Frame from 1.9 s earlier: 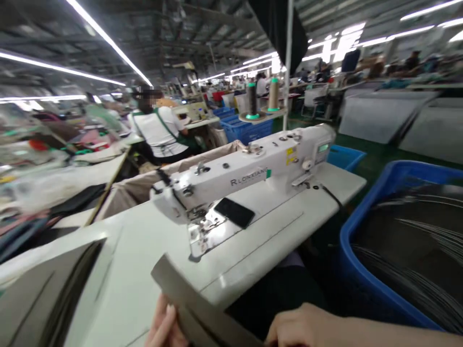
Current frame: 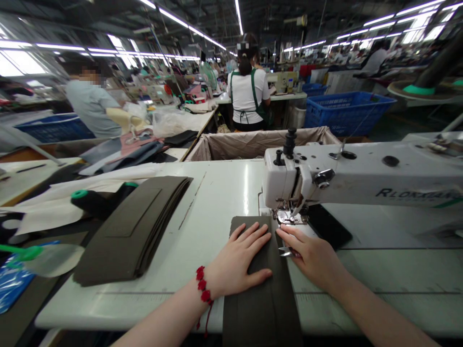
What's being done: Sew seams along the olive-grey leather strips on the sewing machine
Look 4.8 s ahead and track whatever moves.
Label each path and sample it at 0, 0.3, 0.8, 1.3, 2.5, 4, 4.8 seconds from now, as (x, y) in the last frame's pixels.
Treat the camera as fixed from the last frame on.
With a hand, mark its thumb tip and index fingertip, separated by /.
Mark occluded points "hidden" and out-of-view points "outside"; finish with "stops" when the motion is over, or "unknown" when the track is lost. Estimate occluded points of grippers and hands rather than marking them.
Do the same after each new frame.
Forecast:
olive-grey leather panel: (259, 287) (259, 285) (257, 280) (256, 260) (253, 217) (251, 189) (250, 187)

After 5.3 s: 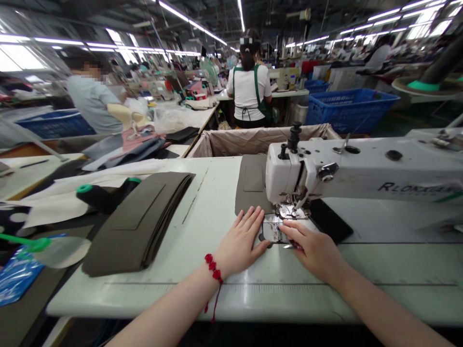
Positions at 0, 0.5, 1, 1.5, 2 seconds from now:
olive-grey leather panel: (253, 182) (249, 195) (231, 278) (247, 281) (248, 296)
small metal thread snips: (291, 245) (293, 251) outside (336, 322) (331, 316)
left hand: (270, 242)/(267, 213) (260, 229)/(253, 208) (207, 292)/(223, 274) (241, 293)/(252, 263) (302, 324)/(323, 298)
right hand: (298, 244)/(281, 228) (300, 255)/(286, 237) outside (338, 339)/(340, 343) (331, 330)/(332, 334)

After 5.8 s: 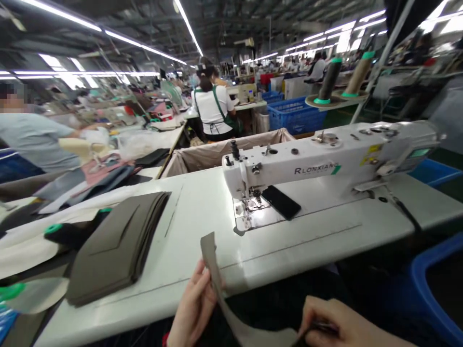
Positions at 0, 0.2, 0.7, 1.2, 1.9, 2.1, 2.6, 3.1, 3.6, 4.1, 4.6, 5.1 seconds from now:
olive-grey leather panel: (235, 323) (221, 270) (223, 266) (230, 256) (236, 254) (235, 253) (236, 253) (234, 253) (231, 242) (229, 233) (227, 220) (224, 209)
small metal thread snips: hidden (282, 257) (261, 231) stops
left hand: (211, 269)/(212, 249) (204, 259)/(190, 239) (236, 250)/(235, 226) (244, 250)/(246, 221) (245, 247)/(244, 217) (245, 247)/(244, 217) (245, 246)/(244, 217) (240, 245)/(253, 237) (244, 259)/(250, 234) (244, 262)/(251, 238) (237, 246)/(251, 241) (237, 242)/(249, 234)

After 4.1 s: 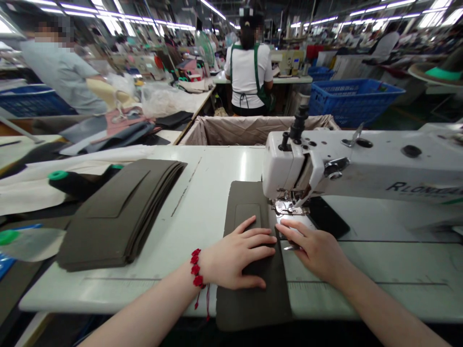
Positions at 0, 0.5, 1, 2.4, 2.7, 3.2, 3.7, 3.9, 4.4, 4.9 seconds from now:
olive-grey leather panel: (251, 239) (251, 219) (249, 203) hidden (247, 176) (248, 178) (237, 200) (231, 213) (223, 253) (229, 278)
small metal thread snips: (290, 247) (291, 245) (291, 247) (292, 248) (291, 247) (292, 247) (292, 247) (329, 312) outside outside
left hand: (267, 291)/(281, 256) (258, 260)/(279, 259) (259, 254)/(278, 248) unknown
right hand: (298, 243)/(279, 227) (298, 244)/(278, 227) (299, 245)/(279, 227) (297, 243)/(280, 229) (298, 243)/(279, 228) (296, 244)/(280, 228) (300, 251)/(284, 235) (335, 309)/(310, 273) outside outside

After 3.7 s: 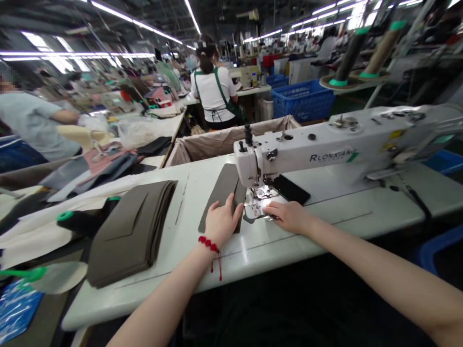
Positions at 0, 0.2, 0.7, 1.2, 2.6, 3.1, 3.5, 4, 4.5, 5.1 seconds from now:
olive-grey leather panel: (224, 196) (223, 207) (224, 238) (233, 250) (236, 254) stops
small metal thread snips: (271, 218) (299, 248) (348, 297) (319, 272) (295, 258) (296, 260) (300, 254) (294, 260) (293, 259) (304, 253)
left hand: (242, 210)/(236, 196) (226, 231)/(226, 215) (199, 269)/(210, 262) (233, 265)/(238, 242) (284, 264)/(284, 271) (280, 256)/(287, 254) (280, 256)/(287, 254) (278, 259)/(287, 251) (274, 262)/(291, 250) (269, 260)/(283, 248)
right hand: (277, 219)/(264, 211) (303, 246)/(283, 228) (341, 293)/(326, 278) (323, 279)/(320, 283) (297, 263)/(301, 269) (297, 264)/(300, 270) (299, 259)/(301, 270) (294, 265)/(297, 272) (294, 263)/(297, 271) (305, 260)/(305, 268)

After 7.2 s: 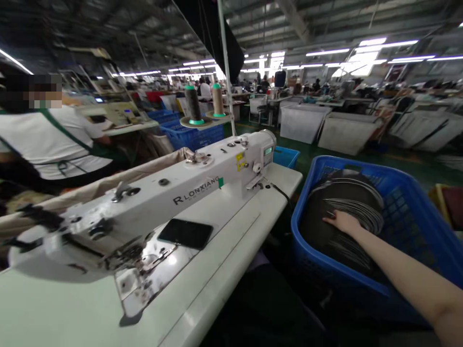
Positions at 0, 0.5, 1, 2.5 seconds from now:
olive-grey leather panel: (320, 224) (320, 223) outside outside
small metal thread snips: (331, 215) (328, 216) hidden (161, 300)
right hand: (326, 217)/(331, 219) (314, 223)/(323, 227) outside (172, 289)/(141, 291)

